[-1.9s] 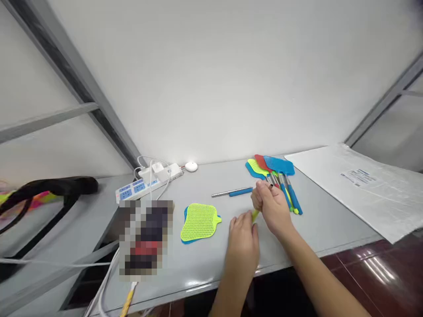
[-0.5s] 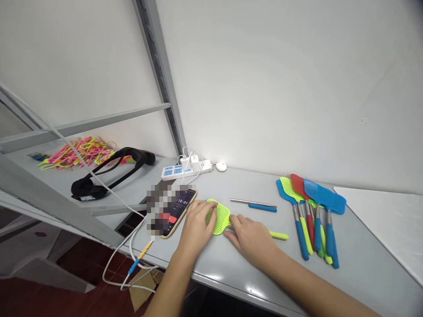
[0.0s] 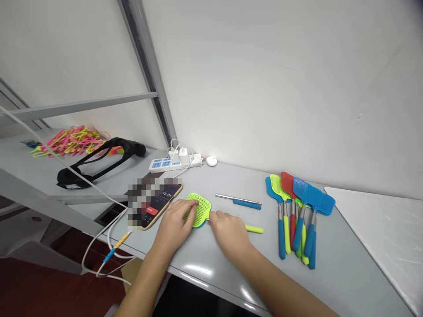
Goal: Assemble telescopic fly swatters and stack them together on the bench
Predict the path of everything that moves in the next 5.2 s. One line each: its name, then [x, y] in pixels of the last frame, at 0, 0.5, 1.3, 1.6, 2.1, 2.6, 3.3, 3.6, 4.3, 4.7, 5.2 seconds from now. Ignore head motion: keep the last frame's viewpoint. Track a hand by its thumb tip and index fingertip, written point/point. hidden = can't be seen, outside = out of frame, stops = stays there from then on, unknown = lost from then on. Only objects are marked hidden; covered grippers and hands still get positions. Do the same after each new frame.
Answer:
lime green mesh swatter head: [199, 210] [200, 198] [234, 178] [232, 179] [233, 181] [234, 181] [233, 181] [233, 183] [229, 179] [219, 170] [222, 174]
telescopic rod with green grip: [235, 225] [237, 219] [278, 196] [284, 197] [282, 201] [284, 207] [281, 205] [283, 204] [270, 210] [265, 197] [262, 206]
left hand: [195, 208]/[199, 205] [193, 203]/[197, 196] [225, 164]/[231, 173] [225, 166]/[228, 174] [228, 167]/[229, 175] [230, 168]/[230, 174] [231, 167]/[228, 167] [232, 169]/[231, 171] [223, 166]/[219, 165] [211, 155]/[208, 164] [217, 160]/[213, 166]
right hand: [213, 221]/[214, 225] [218, 215]/[218, 221] [252, 198]/[258, 188] [262, 190]/[259, 183] [255, 192]/[254, 186] [253, 196]/[254, 188] [257, 194]/[256, 197] [259, 192]/[257, 197] [249, 200]/[246, 200] [257, 196]/[256, 196] [253, 199]/[253, 213]

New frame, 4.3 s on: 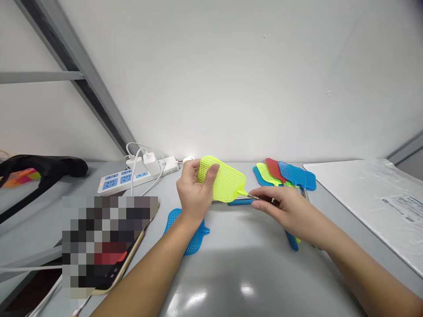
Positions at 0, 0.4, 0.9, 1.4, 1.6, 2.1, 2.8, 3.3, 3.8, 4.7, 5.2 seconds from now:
lime green mesh swatter head: [223, 180] [207, 173] [212, 176] [204, 167] [207, 166] [212, 161] [189, 150] [165, 164] [97, 155] [114, 188] [66, 164]
telescopic rod with green grip: [281, 205] [267, 191] [269, 203] [263, 193] [260, 196] [260, 208] [252, 193] [247, 191] [226, 178] [250, 188] [238, 167]
left hand: [214, 166]/[206, 166] [193, 155]/[191, 168] [203, 160]/[198, 169] [217, 170]/[230, 170] [221, 169]/[232, 169] [226, 169]/[239, 174] [217, 161]/[228, 170] [240, 178]/[236, 199] [204, 161]/[201, 185] [235, 175]/[229, 201] [189, 153]/[187, 171]
right hand: [254, 201]/[248, 201] [259, 192]/[256, 192] [258, 198]/[259, 214] [255, 193]/[253, 190] [253, 196]/[251, 199] [252, 197]/[255, 216] [250, 194]/[262, 210] [253, 195]/[267, 205] [262, 188]/[276, 195] [262, 192]/[261, 189] [290, 169]/[291, 173]

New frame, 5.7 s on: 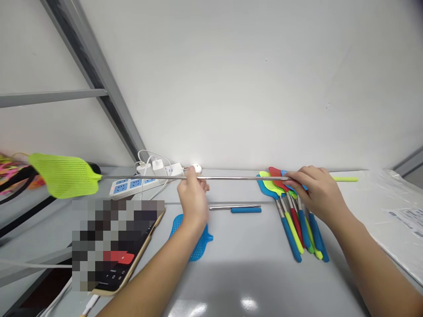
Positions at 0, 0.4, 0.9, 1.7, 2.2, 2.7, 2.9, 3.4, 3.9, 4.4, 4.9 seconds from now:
lime green mesh swatter head: [66, 175] [60, 189] [46, 180] [34, 181] [34, 191] [64, 183] [41, 200] [129, 183] [125, 180] [191, 196] [221, 161]
telescopic rod with green grip: [230, 179] [216, 185] [214, 183] [208, 179] [192, 193] [199, 195] [202, 197] [243, 184] [242, 182] [251, 206] [264, 203]
left hand: [194, 167]/[198, 184] [212, 176]/[214, 190] [206, 172]/[207, 185] [188, 169]/[193, 184] [213, 178]/[220, 197] [233, 184]/[238, 208] [232, 181]/[237, 207] [155, 170]/[175, 177] [154, 169]/[169, 173] [217, 189]/[232, 197] [236, 189]/[243, 189]
right hand: [286, 181]/[285, 180] [275, 189]/[277, 189] [279, 186]/[286, 190] [293, 182]/[301, 181] [265, 198]/[287, 202] [253, 204]/[272, 208] [262, 200]/[285, 206] [293, 185]/[312, 192] [289, 186]/[310, 194] [244, 208]/[267, 218] [260, 200]/[264, 212]

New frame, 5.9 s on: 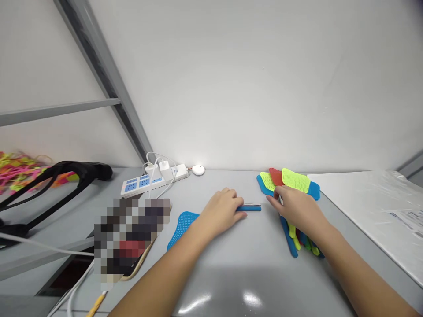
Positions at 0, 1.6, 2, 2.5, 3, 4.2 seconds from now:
steel telescopic rod: [238, 205] [277, 190] [290, 184] [295, 183] [294, 186] [283, 201]
blue handle grip: [248, 209] [233, 182] [245, 195] [247, 198] [245, 198] [257, 212]
left hand: [246, 216]/[242, 211] [234, 185]/[237, 187] [247, 198]/[244, 206] [248, 200]/[243, 208] [246, 200]/[242, 208] [255, 199]/[262, 199]
right hand: [271, 195]/[279, 203] [293, 175]/[290, 180] [312, 173]/[304, 179] [319, 173]/[310, 178] [316, 175]/[310, 181] [291, 194]/[282, 199]

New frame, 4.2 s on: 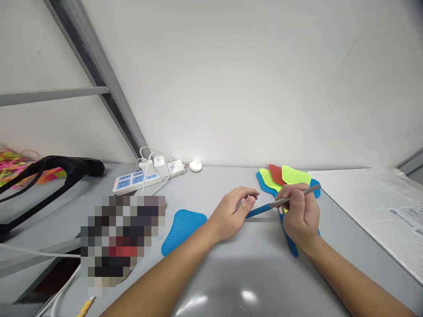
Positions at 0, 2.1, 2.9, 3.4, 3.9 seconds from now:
blue mesh swatter head: [184, 232] [184, 232] [184, 232] [189, 250] [203, 243]
steel telescopic rod: [288, 200] hidden [272, 213] [255, 238] [254, 216]
left hand: [256, 197]/[262, 197] [244, 224]/[235, 214] [227, 208]/[226, 203] [216, 241]/[213, 232] [223, 235]/[226, 228]

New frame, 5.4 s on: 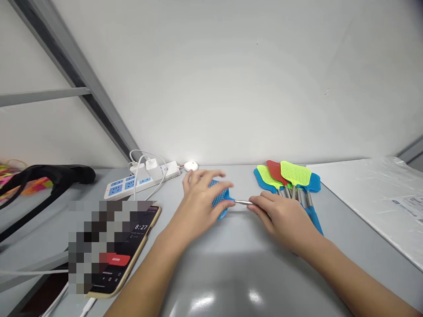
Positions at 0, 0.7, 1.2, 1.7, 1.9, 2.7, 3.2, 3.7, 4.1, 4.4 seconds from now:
blue mesh swatter head: [217, 199] [212, 181] [215, 177] [211, 182] [210, 183] [184, 174] [191, 176] [107, 165] [120, 167] [121, 173]
steel telescopic rod: [262, 206] [266, 204] [264, 224] [259, 214] [260, 209] [261, 192] [272, 204] [252, 185] [259, 187] [256, 188]
blue handle grip: hidden hidden hidden hidden hidden hidden [329, 225] [344, 198] [365, 206] [361, 204]
left hand: [231, 201]/[232, 192] [224, 183]/[230, 182] [231, 188]/[240, 190] [238, 197]/[243, 196] [237, 195]/[241, 194] [217, 181]/[221, 180] [222, 183]/[228, 186] [144, 161]/[156, 167] [204, 176]/[216, 179] [205, 178]/[216, 182]
right hand: [253, 207]/[252, 207] [255, 204]/[254, 201] [248, 206]/[249, 226] [248, 209]/[246, 211] [251, 207]/[249, 203] [263, 197]/[264, 196] [255, 202]/[255, 202] [285, 190]/[284, 194] [276, 195]/[277, 192] [275, 194]/[277, 195]

